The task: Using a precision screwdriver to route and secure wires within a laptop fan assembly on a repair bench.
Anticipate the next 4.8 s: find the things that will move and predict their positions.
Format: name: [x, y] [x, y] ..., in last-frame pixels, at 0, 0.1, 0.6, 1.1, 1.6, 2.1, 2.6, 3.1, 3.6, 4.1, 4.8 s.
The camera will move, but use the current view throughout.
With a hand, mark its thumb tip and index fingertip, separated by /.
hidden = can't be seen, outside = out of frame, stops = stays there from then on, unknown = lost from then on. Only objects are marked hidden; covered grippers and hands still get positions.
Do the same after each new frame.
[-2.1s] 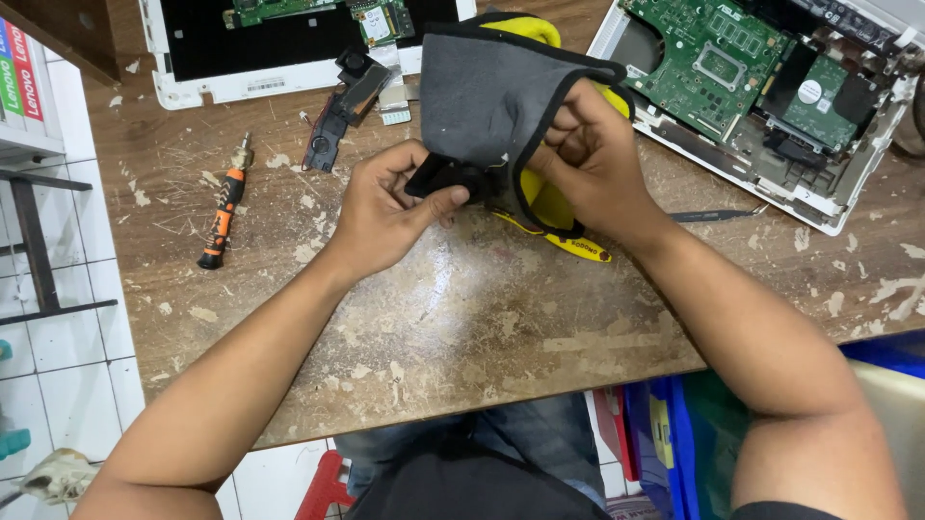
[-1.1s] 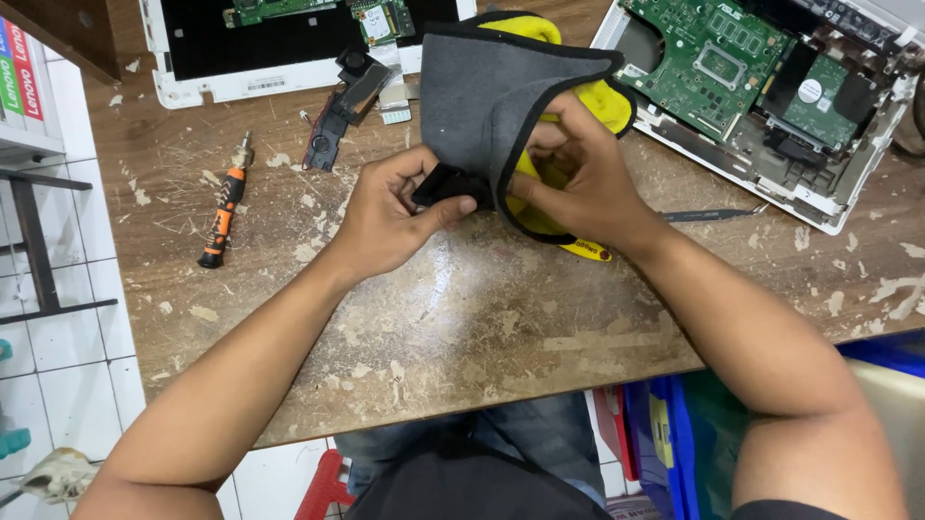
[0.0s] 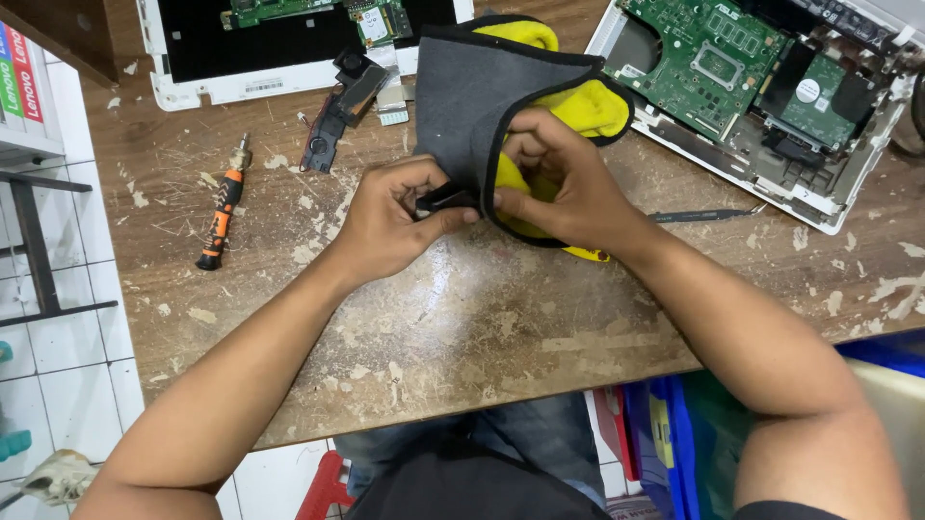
small black laptop fan: [447, 198] [448, 198] [453, 207] [452, 210] [453, 202] [443, 184] [436, 180] [442, 181] [456, 184] [437, 161] [444, 169]
left hand: [479, 218]/[457, 214] [481, 219]/[458, 216] [484, 223]/[461, 220] [485, 218]/[467, 218] [479, 215]/[457, 214] [461, 193]/[442, 181] [459, 187]/[434, 159] [462, 190]/[435, 148] [459, 191]/[430, 145] [447, 169]/[399, 120] [452, 182]/[429, 124]
right hand: [496, 200]/[498, 134] [488, 198]/[493, 140] [488, 201]/[495, 143] [490, 198]/[491, 160] [509, 185]/[526, 156] [530, 136]/[552, 95] [502, 163]/[504, 147] [483, 191]/[471, 142] [509, 174]/[503, 127] [508, 162]/[499, 122] [488, 189]/[498, 146]

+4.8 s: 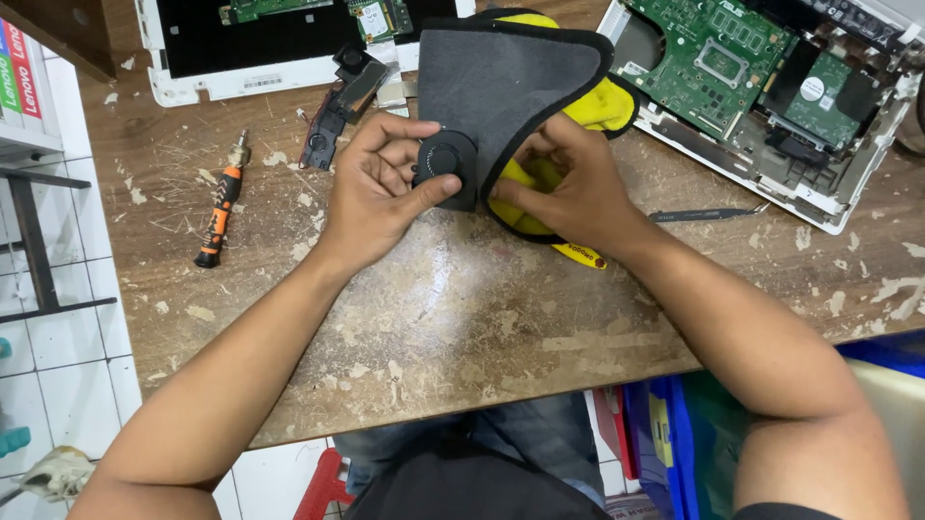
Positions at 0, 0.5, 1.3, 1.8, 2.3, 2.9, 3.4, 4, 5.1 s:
small black laptop fan: [445, 168] [453, 184] [467, 211] [451, 184] [457, 191] [459, 204] [451, 191] [459, 219] [459, 202]
left hand: [453, 181]/[430, 123] [451, 192]/[436, 143] [477, 221]/[469, 178] [456, 184]/[451, 137] [464, 192]/[464, 144] [476, 208]/[481, 163] [450, 186]/[410, 152] [478, 225]/[443, 186] [473, 210]/[429, 181]
right hand: [489, 189]/[499, 145] [487, 181]/[493, 127] [494, 172]/[503, 147] [486, 192]/[479, 153] [496, 187]/[479, 155] [487, 178]/[474, 154] [482, 203]/[471, 159] [482, 210]/[470, 173] [501, 199]/[484, 161]

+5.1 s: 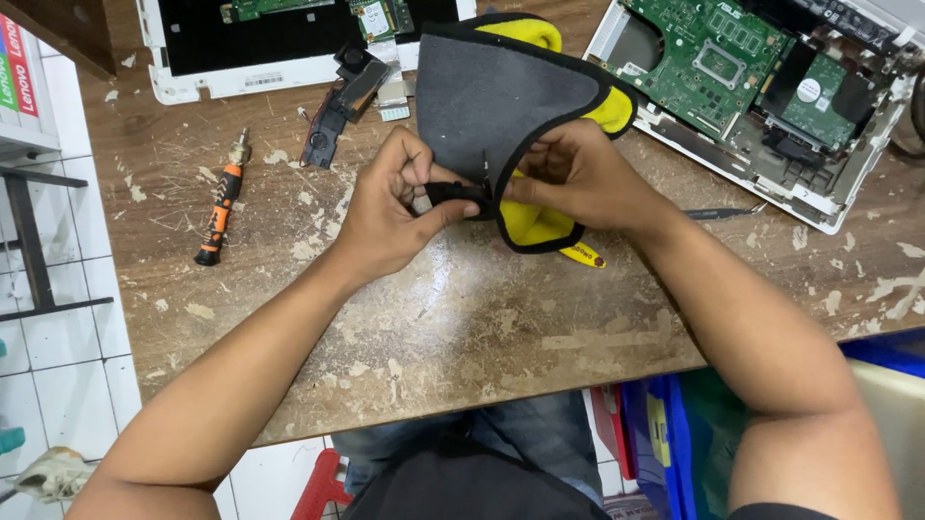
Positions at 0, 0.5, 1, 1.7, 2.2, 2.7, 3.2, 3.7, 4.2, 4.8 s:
small black laptop fan: [460, 199] [449, 212] [450, 207] [448, 182] [450, 185] [460, 205] [457, 201] [453, 205] [454, 196] [448, 181]
gray and yellow microfiber cloth: [513, 113] [509, 110] [509, 111] [513, 107] [508, 102] [510, 94] [506, 104] [505, 104] [507, 101] [574, 60]
left hand: [473, 207]/[430, 179] [482, 222]/[443, 194] [482, 216]/[441, 196] [462, 188]/[412, 163] [466, 191]/[423, 165] [476, 217]/[457, 182] [480, 213]/[448, 170] [475, 210]/[445, 171] [475, 203]/[435, 170] [455, 179]/[428, 129]
right hand: [501, 197]/[484, 159] [479, 213]/[470, 150] [492, 204]/[473, 147] [498, 203]/[482, 135] [521, 153]/[525, 64] [526, 145]/[559, 45] [492, 191]/[495, 86] [487, 196]/[481, 97] [505, 154]/[517, 88] [646, 68]/[711, 28]

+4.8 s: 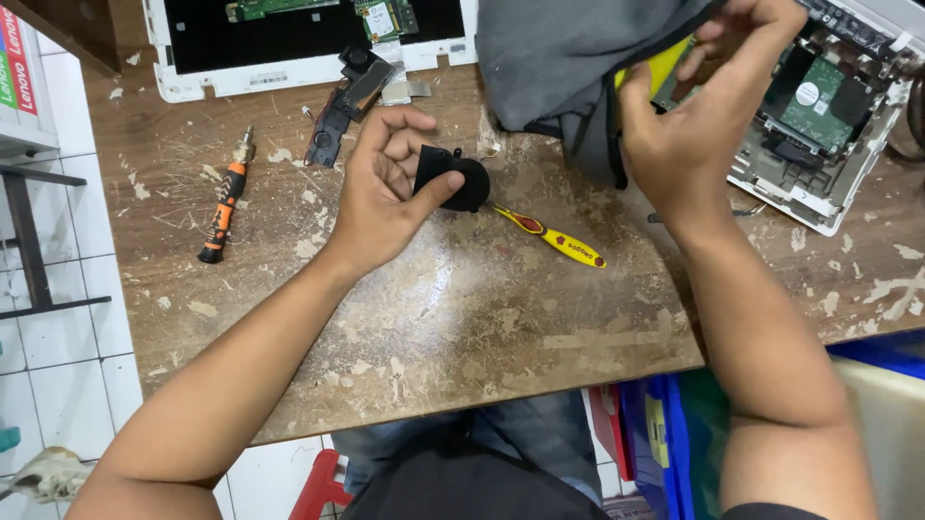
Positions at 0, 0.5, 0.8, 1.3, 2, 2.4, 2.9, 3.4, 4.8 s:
small black laptop fan: [452, 179] [450, 185] [447, 197] [456, 191] [457, 196] [455, 197] [454, 196] [451, 192] [446, 185]
gray and yellow microfiber cloth: [578, 61] [562, 81] stops
yellow and red toothbrush: [545, 233] [553, 227] [560, 198] [565, 166] [561, 170] [551, 184] [551, 194] stops
left hand: [459, 178]/[433, 127] [452, 185]/[452, 147] [449, 200]/[454, 181] [470, 210]/[456, 210] [443, 231]/[473, 173] [465, 214]/[472, 169] [462, 209]/[475, 173] [472, 213]/[472, 208] [451, 207]/[458, 210]
right hand: [649, 69]/[714, 30] [505, 236]/[515, 200] [521, 198]/[529, 191] [517, 176]/[513, 163] [520, 180]/[519, 182] [506, 197]/[513, 196] [515, 207]/[520, 207] [522, 201]/[526, 202] [524, 206]/[519, 204]

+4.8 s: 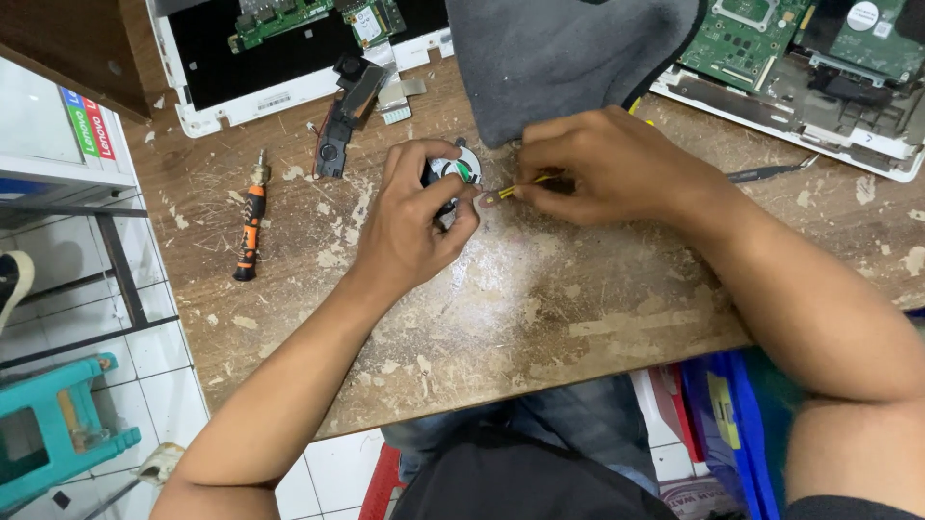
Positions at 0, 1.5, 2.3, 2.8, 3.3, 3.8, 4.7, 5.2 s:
yellow and red toothbrush: [543, 179] [546, 176] [554, 180] [547, 179] [546, 179] [540, 174] [534, 177] [525, 167]
left hand: [460, 201]/[467, 203] [461, 202]/[468, 204] [461, 204]/[464, 205] [462, 205]/[464, 204] [460, 202]/[467, 200] [464, 200]/[469, 193] [458, 212]/[468, 162] [466, 210]/[473, 155]
right hand: [532, 192]/[527, 190] [517, 197]/[529, 188] [517, 208]/[537, 198] [514, 202]/[530, 196] [510, 200]/[529, 195] [508, 191]/[529, 187] [510, 195]/[521, 189] [500, 177]/[507, 177]

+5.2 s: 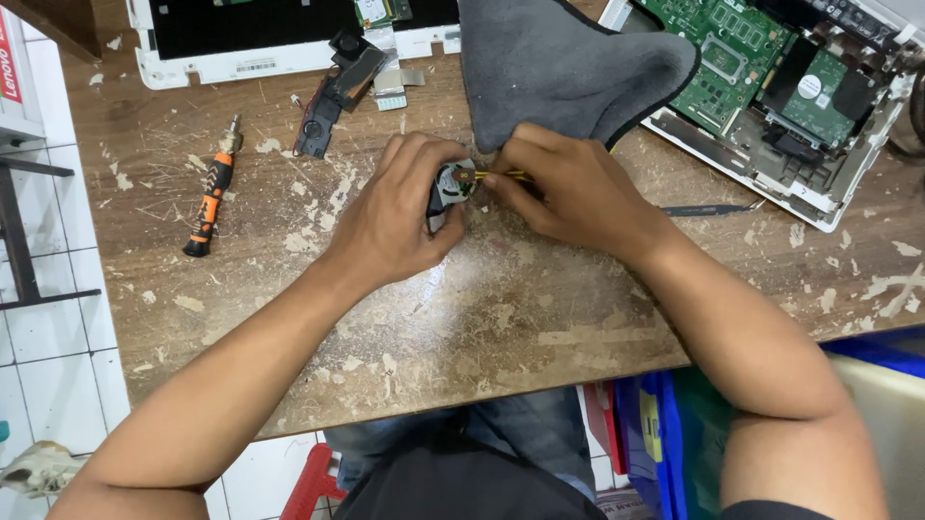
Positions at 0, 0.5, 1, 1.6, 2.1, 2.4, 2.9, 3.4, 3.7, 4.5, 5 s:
small black laptop fan: [451, 185] [457, 192] [461, 199] stops
yellow and red toothbrush: [519, 175] [516, 187] [511, 172] [504, 174] [504, 177] [508, 173] [538, 173] [542, 190] [526, 173] [516, 205] [503, 174]
left hand: [451, 210]/[467, 156] [461, 215]/[474, 144] [463, 218]/[479, 152] stops
right hand: [493, 181]/[500, 182] [500, 201]/[501, 194] [502, 181]/[504, 182] [508, 180]/[498, 180] [503, 184]/[501, 185] [503, 179]/[503, 181] [517, 183]/[520, 182] [525, 205]/[516, 202] [507, 182]/[508, 180] [495, 218]/[499, 218] [500, 182]/[506, 186]

